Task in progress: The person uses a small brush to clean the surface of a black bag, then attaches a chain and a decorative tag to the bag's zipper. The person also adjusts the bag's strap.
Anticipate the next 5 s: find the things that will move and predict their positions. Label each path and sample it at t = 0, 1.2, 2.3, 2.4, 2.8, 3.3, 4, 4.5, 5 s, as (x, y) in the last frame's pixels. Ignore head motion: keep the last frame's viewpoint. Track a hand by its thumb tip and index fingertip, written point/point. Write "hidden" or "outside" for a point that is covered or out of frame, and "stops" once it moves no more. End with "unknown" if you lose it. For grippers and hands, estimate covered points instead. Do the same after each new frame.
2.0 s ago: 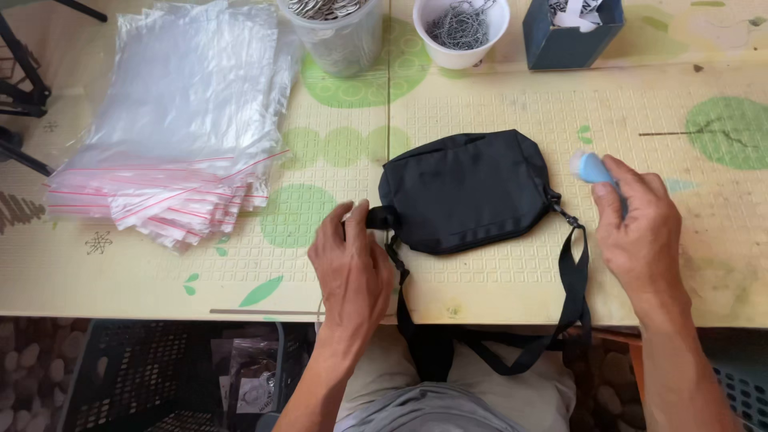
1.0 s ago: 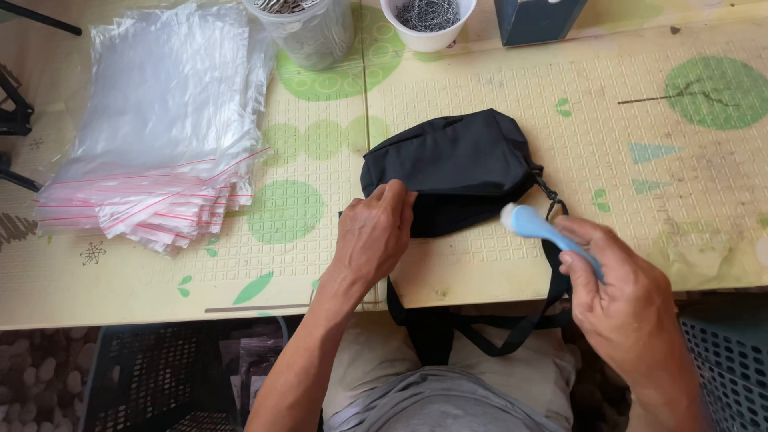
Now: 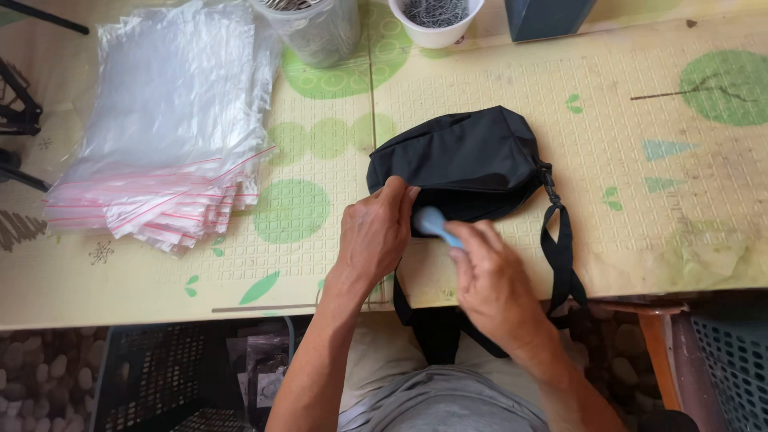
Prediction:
black bag with white patch and strap: (455, 169) (453, 174) (442, 177) (432, 180) (429, 180) (417, 193) (421, 196) (425, 194) (418, 194)
small light blue brush: (450, 235) (638, 168) (566, 166) (541, 168) (550, 138) (452, 181) (385, 147) (389, 142) (355, 184)
left hand: (413, 188)/(407, 209) (532, 193)/(541, 190) (374, 205)/(343, 204) (367, 205)/(336, 207) (360, 224)/(342, 219) (360, 225)/(341, 212) (359, 217)/(341, 214) (380, 205)/(353, 180) (381, 230)/(342, 229)
right hand: (455, 248)/(442, 225) (640, 186)/(647, 160) (563, 164)/(558, 184) (543, 161)/(540, 181) (533, 159)/(556, 145) (457, 199)/(445, 168) (391, 157)/(377, 136) (395, 149)/(379, 131) (360, 190)/(336, 172)

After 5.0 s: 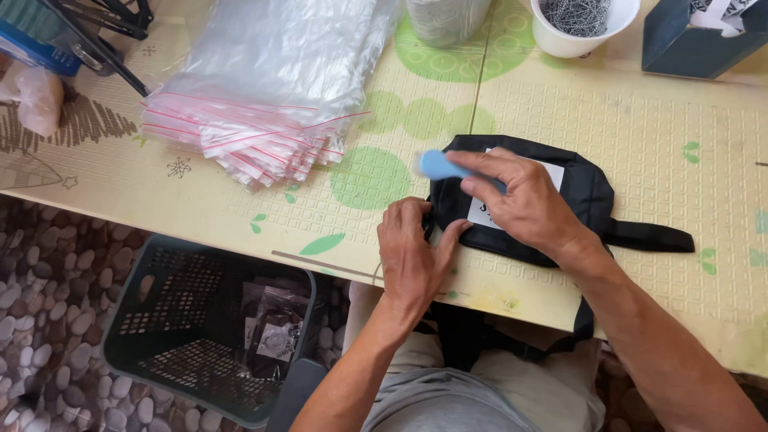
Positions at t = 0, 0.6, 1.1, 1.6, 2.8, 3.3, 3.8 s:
small light blue brush: (461, 172) (470, 132) (471, 165) (510, 122) (550, 186) (626, 155) (634, 174)
left hand: (470, 224)/(430, 211) (467, 219)/(429, 207) (469, 223)/(428, 196) (467, 221)/(440, 188) (500, 250)/(447, 187) (501, 251)/(449, 188) (502, 245)/(449, 188)
right hand: (463, 179)/(446, 154) (484, 134)/(461, 123) (490, 156)/(469, 170) (521, 131)/(502, 119) (553, 199)/(541, 177) (625, 167)/(622, 141) (641, 192)/(632, 164)

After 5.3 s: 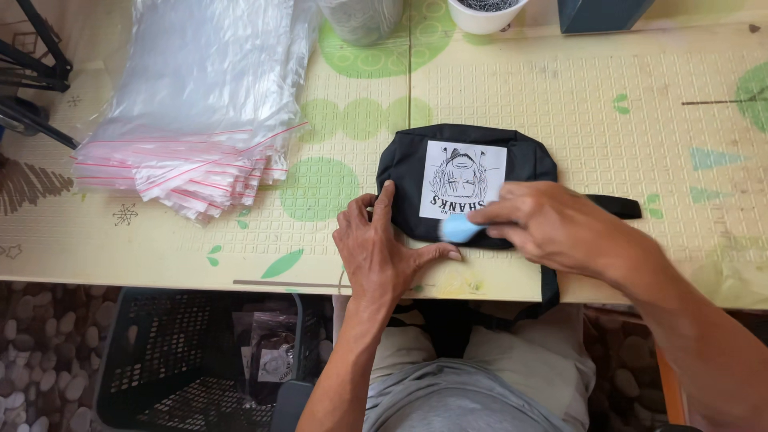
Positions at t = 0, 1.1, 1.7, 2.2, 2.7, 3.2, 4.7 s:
small light blue brush: (478, 226) (552, 199) (554, 224) (567, 131) (550, 133) (565, 140) (551, 122)
left hand: (460, 254)/(388, 183) (510, 180)/(489, 169) (508, 179)/(490, 166) (491, 155)/(484, 139) (492, 156)/(486, 136) (525, 171)/(538, 142) (532, 168)/(505, 159)
right hand: (494, 237)/(469, 220) (574, 200)/(544, 194) (567, 228)/(539, 223) (547, 152)/(566, 124) (538, 166)/(538, 147) (562, 162)/(541, 144) (550, 129)/(543, 110)

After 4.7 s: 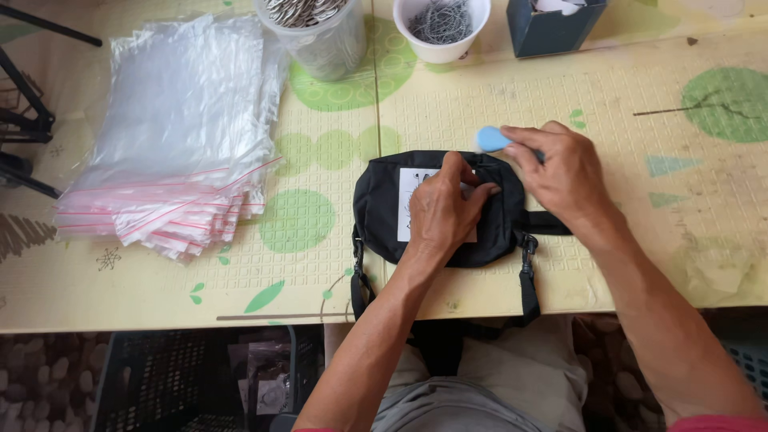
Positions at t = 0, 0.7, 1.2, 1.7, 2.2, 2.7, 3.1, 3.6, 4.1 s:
small light blue brush: (509, 142) (464, 169) (387, 160) (520, 160) (454, 248) (527, 258) (601, 271) (509, 281) (419, 338)
left hand: (495, 186)/(469, 179) (481, 204)/(470, 221) (497, 215)/(476, 215) (419, 159)/(445, 159) (351, 123)/(424, 143) (377, 124)/(427, 147) (447, 272)/(453, 247) (470, 212)/(462, 211) (472, 191)/(457, 194)
right hand: (508, 149)/(500, 131) (467, 170)/(453, 160) (386, 155)/(379, 153) (526, 171)/(517, 151) (457, 253)/(442, 234) (541, 269)/(537, 269) (606, 294)/(615, 255) (518, 295)/(509, 273) (431, 350)/(407, 331)

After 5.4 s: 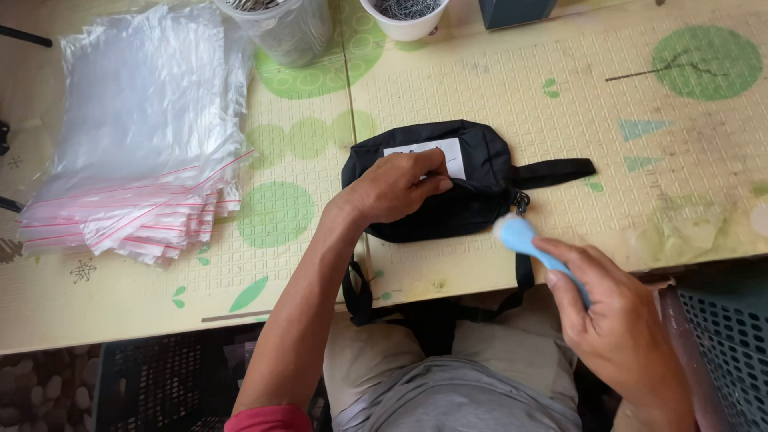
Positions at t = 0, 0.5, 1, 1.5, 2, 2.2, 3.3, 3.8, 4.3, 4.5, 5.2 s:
small light blue brush: (542, 254) (552, 211) (568, 231) (624, 235) (578, 210) (550, 195) (540, 202) (517, 161) (534, 173) (581, 172) (572, 215)
left hand: (447, 182)/(437, 184) (479, 207)/(443, 213) (481, 225)/(451, 204) (532, 180)/(505, 166) (472, 166)/(480, 137) (473, 164)/(474, 165) (460, 166)/(465, 167) (459, 171)/(468, 166) (476, 177)/(471, 154) (547, 209)/(490, 151) (477, 190)/(468, 173)
right hand: (552, 275)/(536, 242) (565, 227)/(551, 196) (573, 243)/(557, 219) (626, 251)/(625, 219) (585, 228)/(582, 196) (564, 214)/(552, 186) (577, 242)/(544, 191) (536, 181)/(518, 145) (551, 201)/(532, 168) (592, 191)/(581, 159) (571, 228)/(575, 198)

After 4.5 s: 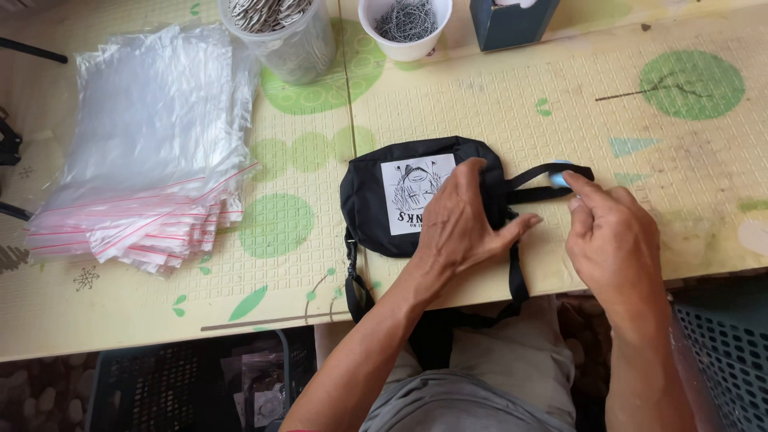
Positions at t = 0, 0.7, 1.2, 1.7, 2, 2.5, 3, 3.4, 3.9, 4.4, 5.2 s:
small light blue brush: (569, 185) (561, 226) (513, 220) (514, 197) (518, 214) (505, 214) (530, 205) (518, 200) (556, 189) (466, 228) (359, 273)
left hand: (536, 220)/(482, 165) (470, 202)/(462, 187) (466, 198)/(463, 186) (463, 195)/(461, 186) (459, 208)/(461, 187) (456, 205)/(458, 187) (458, 204)/(460, 187) (464, 207)/(461, 187) (532, 264)/(500, 199) (359, 223)/(364, 208) (380, 211)/(374, 211)
right hand: (580, 203)/(569, 172) (560, 239)/(563, 210) (513, 229)/(502, 207) (521, 210)/(511, 189) (525, 221)/(510, 201) (518, 226)/(509, 203) (534, 213)/(524, 192) (512, 210)/(502, 188) (556, 202)/(557, 173) (468, 248)/(463, 214) (364, 282)/(353, 268)

